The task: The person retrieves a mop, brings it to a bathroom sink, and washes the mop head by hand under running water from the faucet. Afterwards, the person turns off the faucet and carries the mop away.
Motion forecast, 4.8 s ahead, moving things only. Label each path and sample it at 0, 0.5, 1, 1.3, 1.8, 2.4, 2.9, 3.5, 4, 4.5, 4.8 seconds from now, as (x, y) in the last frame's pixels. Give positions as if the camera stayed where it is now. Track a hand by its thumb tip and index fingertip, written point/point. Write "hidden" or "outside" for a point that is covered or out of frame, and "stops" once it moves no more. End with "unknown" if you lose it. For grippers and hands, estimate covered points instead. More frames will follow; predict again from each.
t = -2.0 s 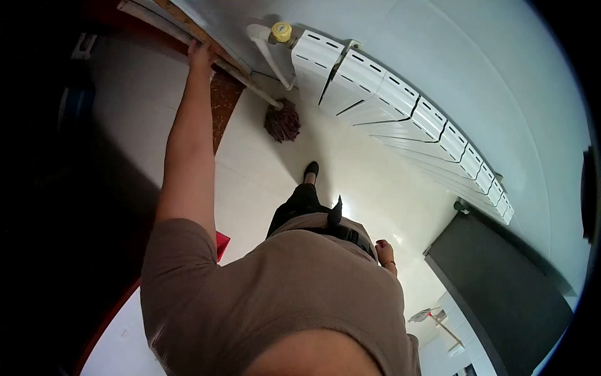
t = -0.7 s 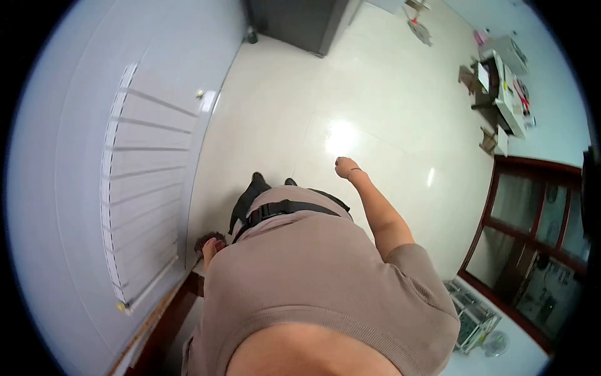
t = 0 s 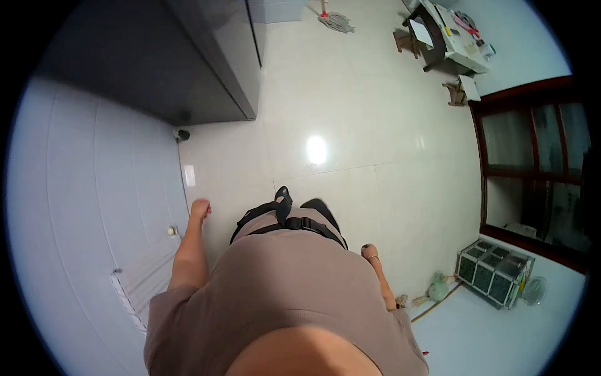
grey string mop with wooden handle and red collar: (324, 11) (324, 11) (324, 11) (324, 11) (324, 11) outside outside outside outside outside outside
left hand: (208, 203)/(209, 206) (266, 103)/(265, 104) (262, 70)/(261, 74) outside/(292, 0) outside outside outside unknown
right hand: (363, 249)/(361, 250) (378, 195)/(377, 197) (395, 60)/(394, 62) (396, 74)/(396, 76) (416, 50)/(415, 54) outside outside outside outside outside outside

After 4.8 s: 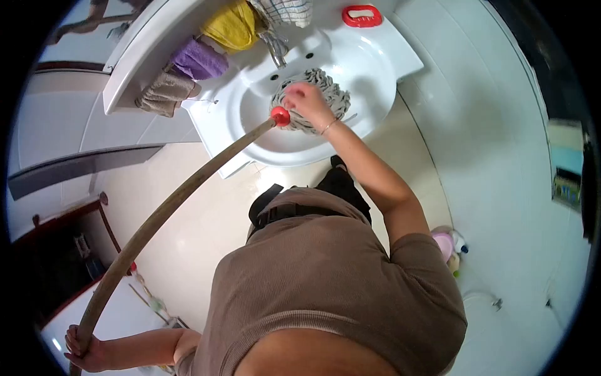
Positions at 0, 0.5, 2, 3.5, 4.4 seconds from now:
grey string mop with wooden handle and red collar: (189, 187) (208, 205) (243, 257) (214, 206) (270, 230)
right hand: (283, 100)/(282, 102) (275, 35)/(277, 44) (312, 108)/(306, 104) (312, 71)/(307, 70) (285, 94)/(286, 95)

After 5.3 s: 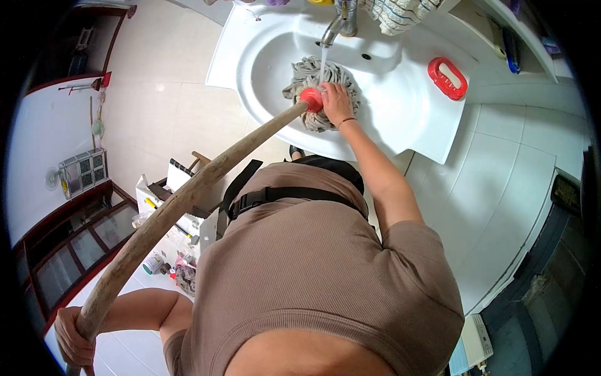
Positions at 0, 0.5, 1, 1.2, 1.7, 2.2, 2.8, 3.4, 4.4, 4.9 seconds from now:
left hand: outside/(85, 364) (86, 373)/(82, 357) (85, 372)/(78, 353) (85, 371)/(79, 354) (83, 373)/(80, 353) (86, 373)/(82, 354) (85, 372)/(78, 354) (81, 371)/(76, 353) unknown

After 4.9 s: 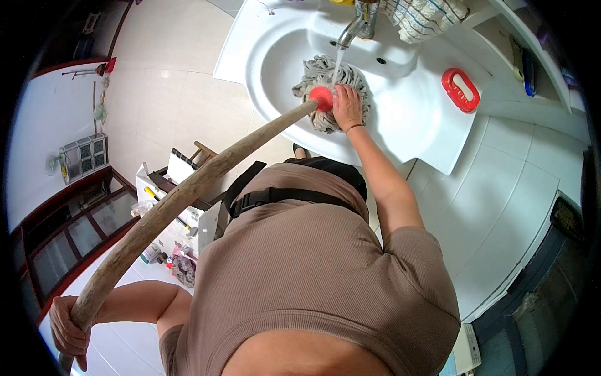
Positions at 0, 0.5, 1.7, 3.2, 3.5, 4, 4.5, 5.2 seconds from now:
grey string mop with wooden handle and red collar: (212, 170) (196, 140) (209, 153) (224, 124) (230, 139) (229, 141) (227, 143) (235, 159)
right hand: (336, 97)/(337, 88) (338, 90)/(340, 81) (331, 88)/(330, 79) (326, 64)/(325, 59) (337, 81)/(340, 84) (338, 68)/(339, 67) (344, 70)/(347, 71) (338, 81)/(341, 83)

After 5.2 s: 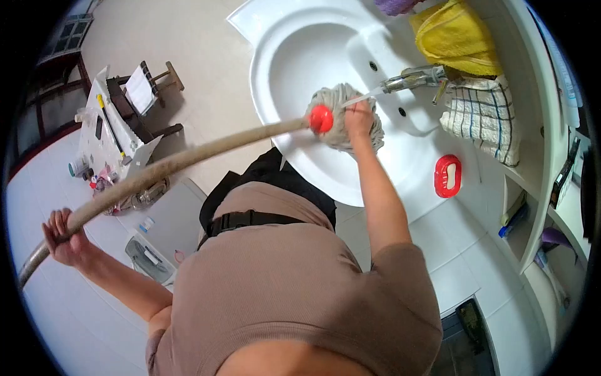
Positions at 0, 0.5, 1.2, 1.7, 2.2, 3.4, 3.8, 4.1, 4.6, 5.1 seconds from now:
grey string mop with wooden handle and red collar: (208, 149) (209, 147) (204, 143) (208, 166) (207, 154) (211, 172) (212, 146) (211, 157) (203, 158) (211, 139)
left hand: (47, 227)/(54, 237) (44, 230)/(51, 242) (35, 247)/(42, 253) (58, 225)/(63, 236) (54, 221)/(60, 232) (49, 273)/(53, 267) (64, 211)/(71, 224) (54, 227)/(60, 234) (47, 281)/(45, 270) (62, 207)/(69, 221)
right hand: (350, 101)/(351, 103) (354, 100)/(353, 99) (351, 78)/(358, 78) (346, 131)/(347, 127) (345, 121)/(350, 123) (344, 119)/(347, 119) (352, 96)/(355, 98) (351, 123)/(354, 123) (340, 94)/(337, 99) (352, 97)/(352, 98)

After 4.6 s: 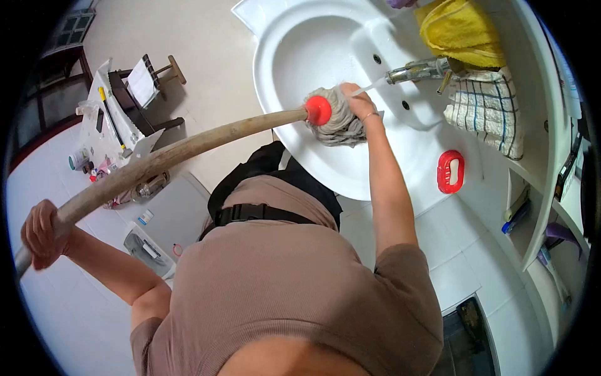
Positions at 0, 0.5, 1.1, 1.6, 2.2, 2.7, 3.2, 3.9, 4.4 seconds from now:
grey string mop with wooden handle and red collar: (204, 142) (213, 124) (212, 127) (214, 153) (210, 147) (207, 125) (213, 123) (209, 115) (213, 124)
left hand: (40, 267)/(39, 256) (58, 192)/(66, 207) (47, 222)/(54, 225) (68, 193)/(74, 202) (47, 212)/(54, 222) (43, 209)/(49, 211) (71, 165)/(75, 180) (43, 200)/(52, 195) (81, 154)/(87, 167)
right hand: (344, 86)/(340, 91) (356, 89)/(355, 91) (355, 72)/(357, 65) (346, 128)/(353, 120) (344, 122)/(344, 120) (334, 80)/(332, 76) (350, 92)/(354, 94) (345, 74)/(346, 69) (353, 99)/(356, 99)

